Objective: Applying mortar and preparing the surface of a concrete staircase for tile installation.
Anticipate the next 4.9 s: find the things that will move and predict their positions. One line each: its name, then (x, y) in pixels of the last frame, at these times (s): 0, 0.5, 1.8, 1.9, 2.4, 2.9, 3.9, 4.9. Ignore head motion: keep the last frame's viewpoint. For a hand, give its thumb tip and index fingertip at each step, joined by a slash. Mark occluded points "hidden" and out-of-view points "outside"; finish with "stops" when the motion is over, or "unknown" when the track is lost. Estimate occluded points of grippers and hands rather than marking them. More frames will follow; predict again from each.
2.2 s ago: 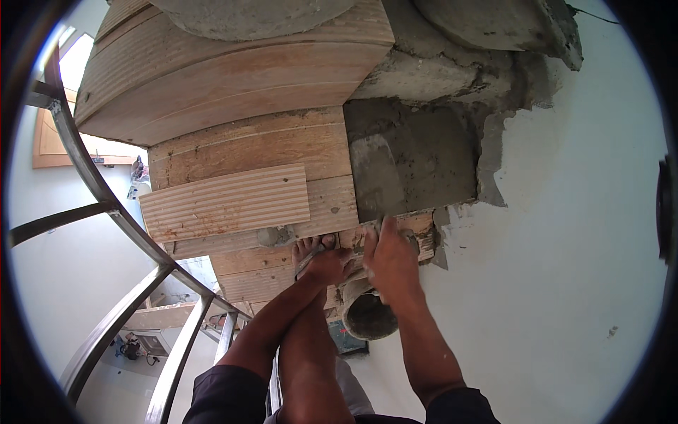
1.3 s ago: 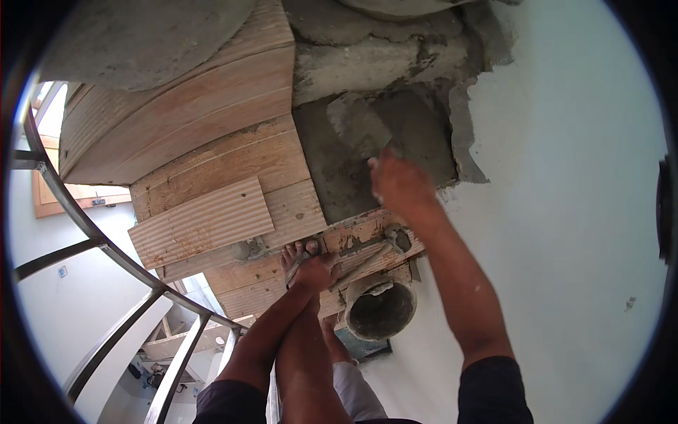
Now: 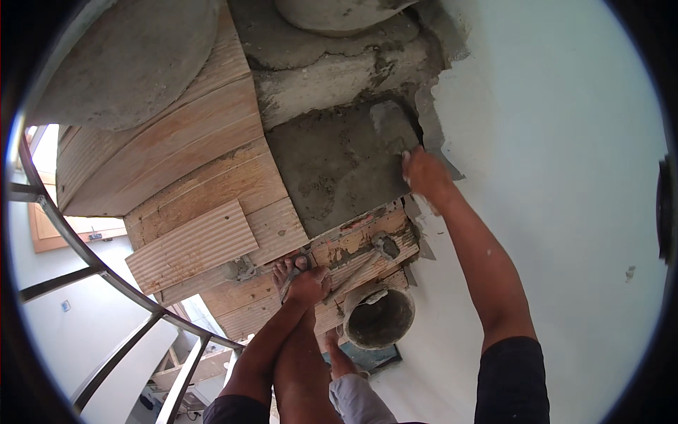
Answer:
steel trowel with wooden handle: (399, 143) (409, 172) (410, 132) (399, 131) (408, 142) (327, 159) (308, 172) (329, 206)
right hand: (406, 159)/(416, 161) (419, 185)/(422, 203) (413, 159)/(416, 156) (407, 159)/(410, 160) (412, 150)/(413, 169) (335, 182)/(344, 179) (330, 194)/(333, 196) (346, 228)/(359, 223)

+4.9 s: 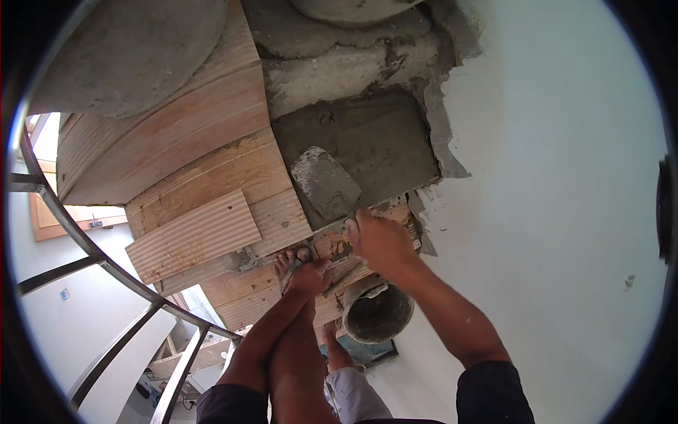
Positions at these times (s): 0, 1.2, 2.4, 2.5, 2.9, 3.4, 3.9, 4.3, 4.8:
steel trowel with wooden handle: (336, 197) (339, 153) (343, 181) (355, 180) (371, 158) (428, 170) (340, 203) (364, 180) (348, 175)
right hand: (353, 220)/(366, 216) (362, 175)/(373, 174) (371, 203)/(378, 198) (374, 200)/(384, 199) (372, 167)/(376, 179) (427, 187)/(431, 193) (351, 235)/(365, 230) (379, 212)/(391, 208) (372, 194)/(380, 195)

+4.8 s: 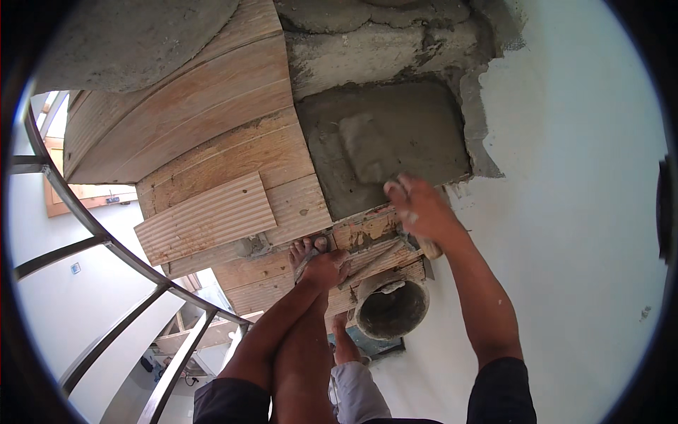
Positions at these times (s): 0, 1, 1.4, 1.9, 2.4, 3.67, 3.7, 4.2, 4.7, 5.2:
steel trowel with wooden handle: (376, 165) (365, 198) (456, 170) (452, 201) (466, 184) (452, 229) (444, 235) (451, 228) (383, 268) (395, 185)
right hand: (401, 188)/(408, 189) (393, 227)/(400, 224) (466, 191)/(472, 196) (459, 227)/(465, 234) (466, 207)/(472, 210) (448, 254)/(453, 257) (438, 259)/(442, 261) (425, 267)/(439, 254) (376, 326)/(381, 304) (389, 239)/(402, 227)

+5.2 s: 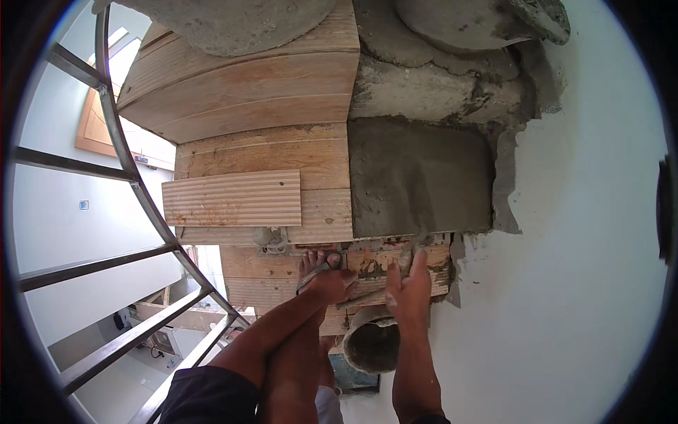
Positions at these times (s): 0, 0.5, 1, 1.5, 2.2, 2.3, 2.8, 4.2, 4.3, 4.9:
steel trowel with wooden handle: (417, 217) (457, 190) (422, 172) (399, 172) (386, 200) (389, 198) (451, 192) (405, 193) (396, 180) (434, 198)
right hand: (400, 267)/(415, 259) (466, 205)/(445, 212) (430, 190)/(420, 201) (414, 181)/(400, 204) (402, 217)/(390, 239) (392, 218)/(380, 239) (457, 209)/(444, 224) (409, 209)/(402, 236) (409, 197)/(403, 220) (455, 208)/(440, 231)

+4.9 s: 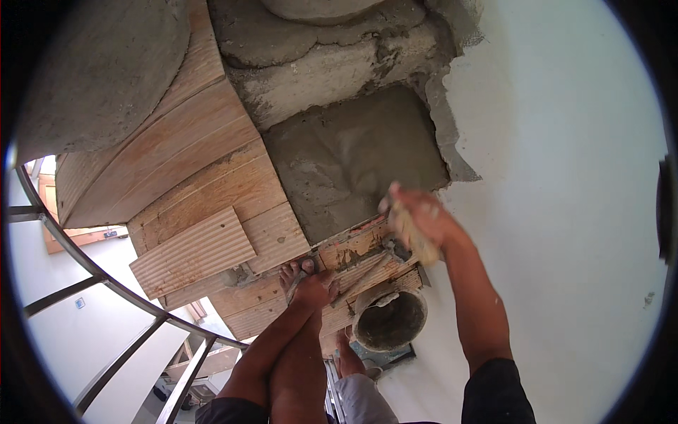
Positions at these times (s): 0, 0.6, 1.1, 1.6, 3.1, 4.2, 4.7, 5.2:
steel trowel with wooden handle: (376, 178) (332, 193) (366, 172) (429, 184) (395, 169) (379, 210) (348, 209) (358, 204)
right hand: (400, 181)/(395, 207) (365, 205)/(358, 227) (385, 190)/(380, 210) (435, 200)/(426, 213) (403, 195)/(398, 203) (402, 245)/(403, 235) (366, 240)/(379, 240) (377, 240)/(380, 233)

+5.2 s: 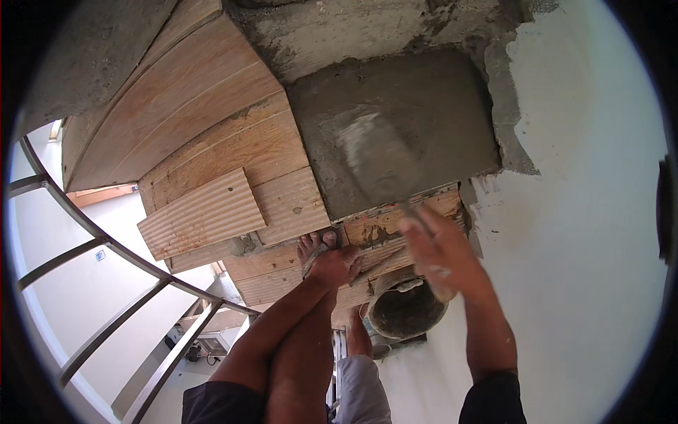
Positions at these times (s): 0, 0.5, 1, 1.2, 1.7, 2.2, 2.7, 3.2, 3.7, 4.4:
steel trowel with wooden handle: (390, 178) (373, 180) (419, 144) (351, 194) (427, 189) (480, 198) (355, 195) (366, 227) (475, 217) (428, 174)
left hand: (360, 266)/(357, 253) (356, 260)/(351, 253) (359, 262)/(354, 256) (355, 262)/(350, 256) (361, 264)/(358, 256) (357, 261)/(354, 252) (358, 264)/(352, 242) (363, 270)/(356, 252) (353, 260)/(349, 251) (344, 258)/(339, 245)
right hand: (406, 224)/(411, 215) (393, 223)/(401, 230) (435, 167)/(423, 189) (379, 227)/(380, 239) (447, 223)/(433, 236) (483, 230)/(468, 235) (366, 231)/(365, 244) (387, 272)/(386, 271) (487, 249)/(473, 262) (434, 212)/(444, 210)

